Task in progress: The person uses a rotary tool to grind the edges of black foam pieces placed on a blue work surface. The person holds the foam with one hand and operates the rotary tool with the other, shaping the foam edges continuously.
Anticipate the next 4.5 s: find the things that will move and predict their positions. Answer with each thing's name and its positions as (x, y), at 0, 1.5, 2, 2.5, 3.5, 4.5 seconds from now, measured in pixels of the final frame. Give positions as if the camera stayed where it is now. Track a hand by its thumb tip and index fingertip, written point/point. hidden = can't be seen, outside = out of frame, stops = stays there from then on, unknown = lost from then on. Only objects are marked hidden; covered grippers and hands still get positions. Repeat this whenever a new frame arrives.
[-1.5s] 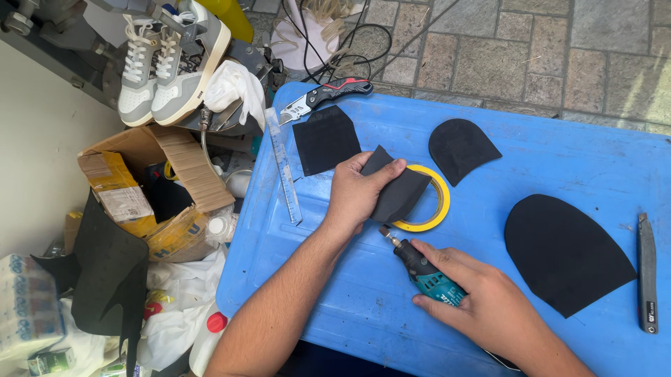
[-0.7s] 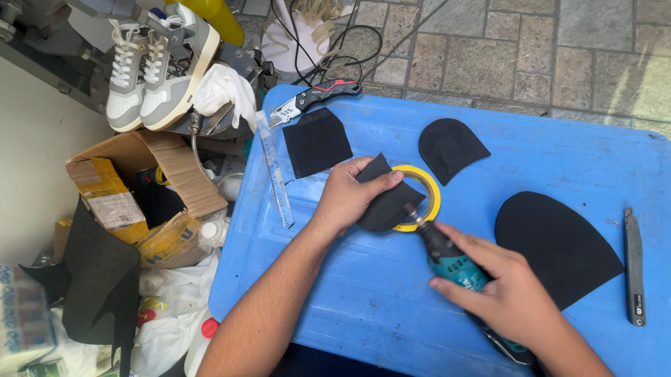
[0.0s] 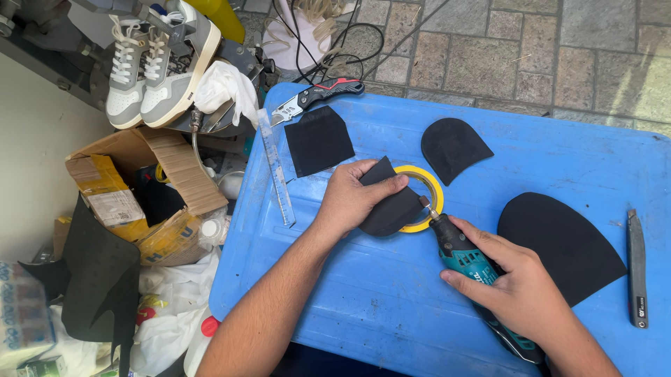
teal and black rotary tool: (475, 275) (470, 277) (474, 275) (468, 278) (459, 282) (454, 285)
right hand: (444, 278)/(451, 219) (439, 280)/(442, 222) (444, 278)/(450, 218) (436, 282)/(442, 221) (431, 289)/(433, 228) (427, 292)/(429, 233)

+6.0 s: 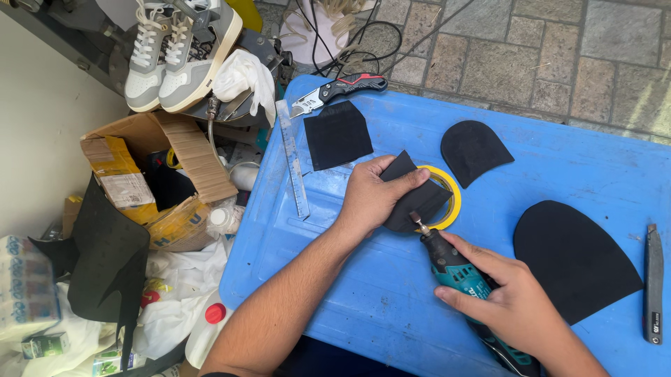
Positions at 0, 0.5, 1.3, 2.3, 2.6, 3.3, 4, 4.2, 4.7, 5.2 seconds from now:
teal and black rotary tool: (469, 289) (471, 286) (465, 289) (457, 295) (457, 295) (460, 298) (461, 293) (464, 290) (457, 296) (457, 298)
right hand: (442, 297)/(443, 234) (442, 292)/(446, 234) (435, 297)/(437, 238) (428, 304)/(427, 240) (427, 306)/(424, 241) (431, 311)/(428, 244) (433, 303)/(434, 242) (435, 301)/(438, 239) (429, 308)/(426, 244) (426, 310)/(424, 246)

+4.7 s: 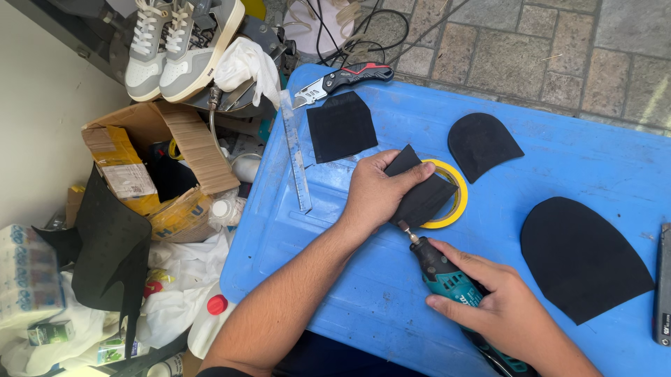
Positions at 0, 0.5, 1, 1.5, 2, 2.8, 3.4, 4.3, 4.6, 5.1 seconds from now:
teal and black rotary tool: (461, 294) (462, 296) (486, 285) (484, 284) (505, 277) (499, 279) (497, 279) (494, 280) (494, 278) (488, 281)
right hand: (433, 306)/(431, 240) (430, 308)/(429, 242) (460, 291)/(463, 234) (459, 291)/(461, 233) (476, 280)/(484, 224) (469, 283)/(475, 225) (467, 281)/(474, 223) (463, 282)/(469, 227) (464, 281)/(470, 225) (458, 283)/(463, 229)

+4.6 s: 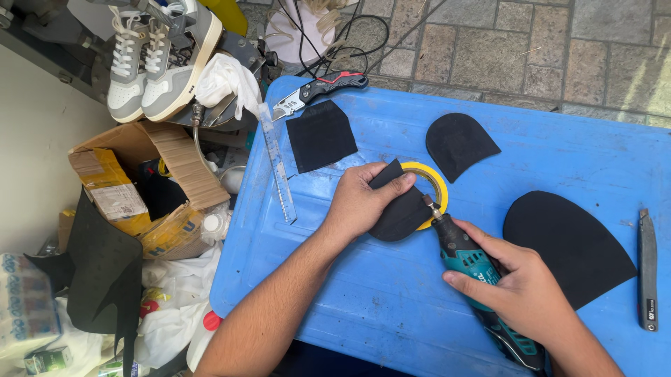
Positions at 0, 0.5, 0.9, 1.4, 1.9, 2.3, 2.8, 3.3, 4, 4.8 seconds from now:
black foam heel piece: (397, 202) (399, 202) (398, 202) (398, 202) (399, 201) (400, 201) (399, 200) (400, 199) (410, 197) (408, 195)
teal and black rotary tool: (477, 276) (471, 280) (470, 280) (466, 282) (465, 282) (466, 282) (459, 285) (461, 285) (476, 282) (467, 285)
left hand: (411, 179)/(408, 184) (410, 178)/(408, 183) (410, 178)/(407, 183) (412, 178)/(406, 185) (410, 176)/(405, 187) (410, 175)/(405, 187) (409, 175)/(405, 185) (410, 173)/(407, 184) (408, 178)/(413, 161) (406, 174)/(409, 161)
right hand: (448, 281)/(451, 225) (442, 284)/(445, 229) (440, 285)/(443, 228) (439, 287)/(442, 229) (437, 290)/(439, 230) (435, 289)/(437, 231) (433, 294)/(435, 236) (433, 293)/(432, 231) (449, 286)/(449, 230) (441, 295)/(440, 237)

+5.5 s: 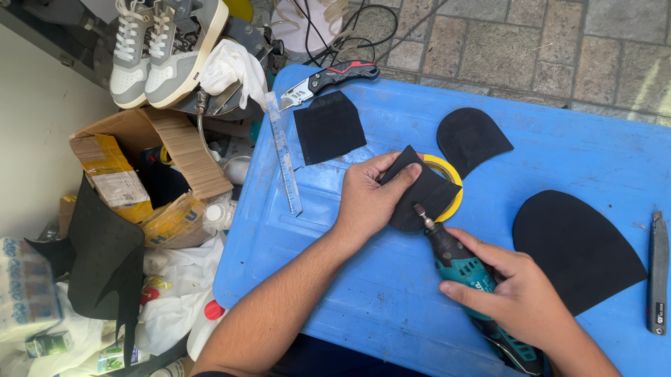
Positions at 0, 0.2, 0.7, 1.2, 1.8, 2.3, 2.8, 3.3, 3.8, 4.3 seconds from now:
teal and black rotary tool: (473, 284) (469, 286) (471, 284) (466, 288) (466, 288) (464, 290) (471, 285) (462, 292) (463, 291) (458, 296)
right hand: (444, 293)/(444, 234) (443, 294)/(441, 234) (444, 296)/(443, 235) (441, 297)/(439, 236) (440, 298)/(438, 236) (437, 300)/(434, 237) (444, 295)/(442, 234) (435, 302)/(433, 240) (434, 302)/(431, 237) (431, 310)/(422, 243)

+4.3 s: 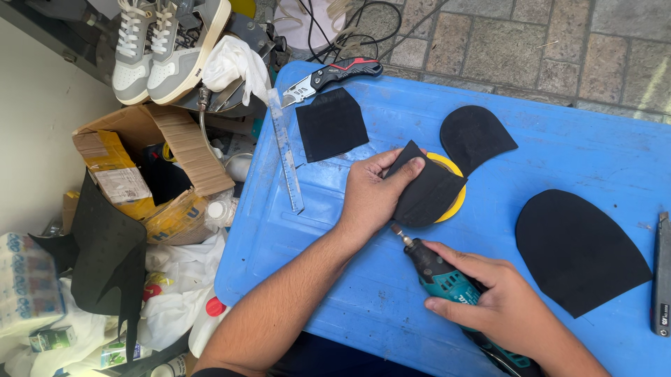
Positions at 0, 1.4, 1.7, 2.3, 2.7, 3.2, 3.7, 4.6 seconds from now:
teal and black rotary tool: (459, 295) (462, 292) (463, 292) (489, 277) (499, 271) (501, 270) (498, 271) (463, 293)
right hand: (432, 308)/(423, 242) (433, 303)/(431, 239) (436, 304)/(430, 237) (460, 283)/(464, 225) (470, 275)/(474, 219) (471, 273)/(476, 219) (469, 274)/(473, 219) (435, 304)/(431, 235)

